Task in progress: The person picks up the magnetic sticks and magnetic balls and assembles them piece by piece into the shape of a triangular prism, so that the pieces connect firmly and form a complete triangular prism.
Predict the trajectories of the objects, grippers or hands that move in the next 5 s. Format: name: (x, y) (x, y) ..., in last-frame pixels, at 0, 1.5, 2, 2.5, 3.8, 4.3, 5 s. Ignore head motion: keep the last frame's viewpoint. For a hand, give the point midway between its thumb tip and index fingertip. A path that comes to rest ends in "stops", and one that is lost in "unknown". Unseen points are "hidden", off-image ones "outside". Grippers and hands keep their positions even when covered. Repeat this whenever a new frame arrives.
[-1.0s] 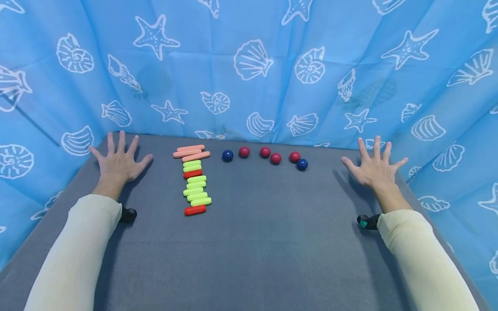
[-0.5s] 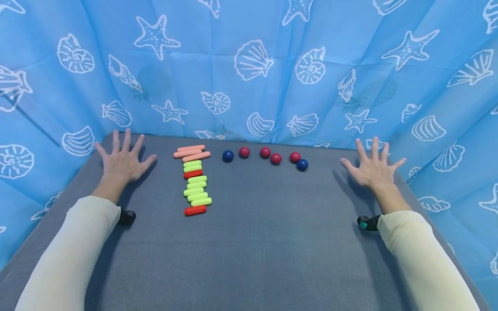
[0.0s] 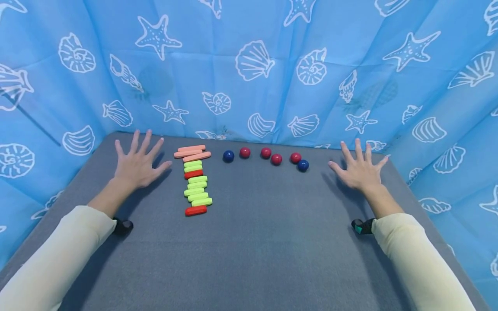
red magnetic stick: (196, 210) (198, 210) (222, 200) (253, 189) (261, 189) stops
blue magnetic ball: (303, 165) (302, 167) (297, 180) (282, 189) (276, 191) stops
blue magnetic ball: (228, 155) (228, 155) (228, 155) (228, 155) (228, 157) (232, 166) (243, 186)
left hand: (172, 151) (197, 214) (222, 203) (253, 191) (233, 151) (238, 166) (249, 186)
right hand: (341, 152) (310, 161) (302, 179) (287, 189) (280, 191) stops

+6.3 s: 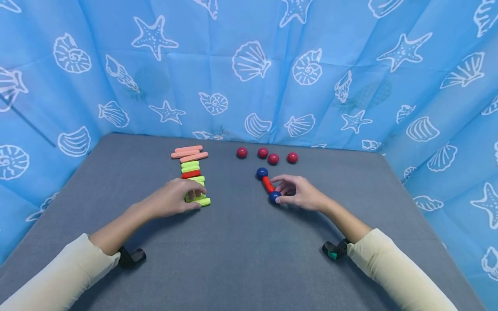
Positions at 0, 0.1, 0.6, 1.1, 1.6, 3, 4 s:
lime green magnetic stick: (201, 202) (200, 202) (212, 203) (244, 197) (260, 196) stops
lime green magnetic stick: (200, 196) (200, 196) (200, 196) (200, 196) (200, 196) (211, 192) (251, 177)
left hand: (209, 201) (206, 204) (219, 204) (249, 193) (264, 191) (217, 193) (254, 175)

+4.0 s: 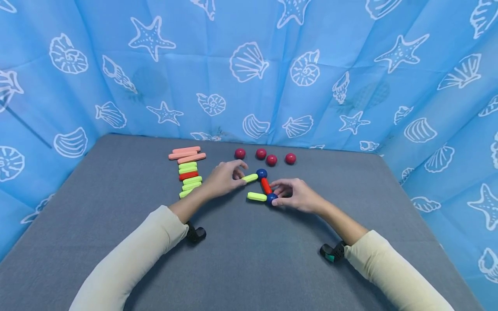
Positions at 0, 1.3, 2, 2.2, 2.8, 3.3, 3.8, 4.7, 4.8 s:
red magnetic ball: (240, 154) (237, 164) (241, 195) stops
left hand: (251, 176) (244, 162) (247, 190) (247, 189) (249, 187) (252, 193) (255, 196) (248, 193) (249, 194)

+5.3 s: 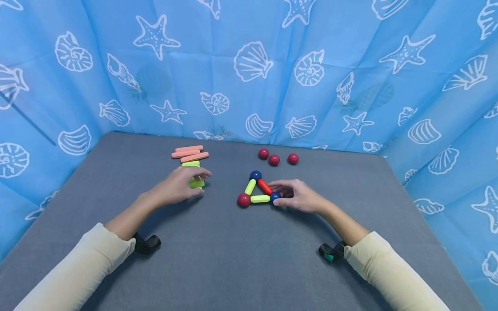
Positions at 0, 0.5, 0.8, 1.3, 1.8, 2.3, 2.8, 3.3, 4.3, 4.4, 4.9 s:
lime green magnetic stick: (190, 192) (193, 192) (211, 188) (252, 168) stops
lime green magnetic stick: (197, 184) (197, 184) (197, 184) (197, 184) (197, 184) (197, 184) (197, 186) (221, 190) (246, 195) stops
left hand: (213, 185) (200, 193) (218, 187) (260, 169) (257, 170) (206, 182) (205, 184) (227, 185) (251, 199) stops
right hand: (276, 194) (276, 195) (276, 195) (276, 195) (276, 195) (276, 195) (276, 195) (276, 194) (275, 195) (275, 194) (299, 156)

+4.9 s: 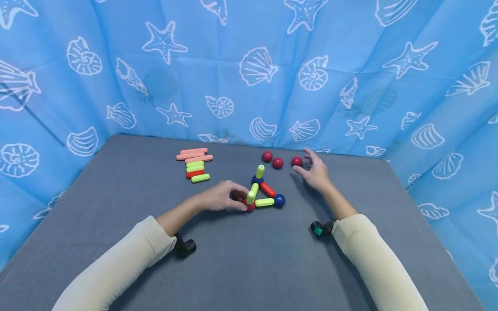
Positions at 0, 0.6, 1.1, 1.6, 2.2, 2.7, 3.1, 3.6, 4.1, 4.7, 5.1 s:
red magnetic ball: (296, 162) (295, 159) (267, 160) (261, 161) stops
red magnetic ball: (278, 163) (278, 163) (278, 163) (278, 163) (278, 162) (279, 160) (273, 165) (254, 187) stops
left hand: (254, 203) (254, 203) (254, 202) (254, 203) (254, 203) (254, 203) (254, 202) (254, 204) (251, 202) (208, 161) (191, 155)
right hand: (302, 159) (300, 156) (273, 158) (266, 160) (284, 155) (285, 157) (279, 163) (259, 186) (271, 187) (274, 196) (275, 196)

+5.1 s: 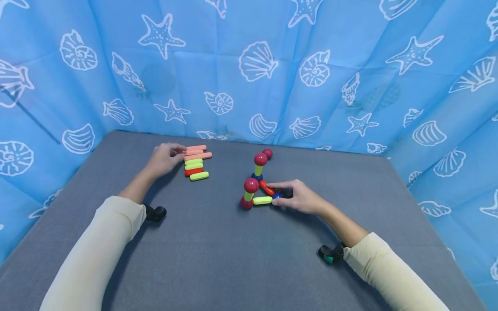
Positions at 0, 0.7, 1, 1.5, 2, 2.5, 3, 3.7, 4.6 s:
long pink magnetic stick: (198, 156) (198, 153) (206, 150) (241, 172) (249, 173) (248, 176) (254, 177) (254, 182) (254, 188)
left hand: (189, 153) (193, 152) (207, 141) (243, 159) (254, 163) (254, 164) (262, 165) (266, 170) (264, 177)

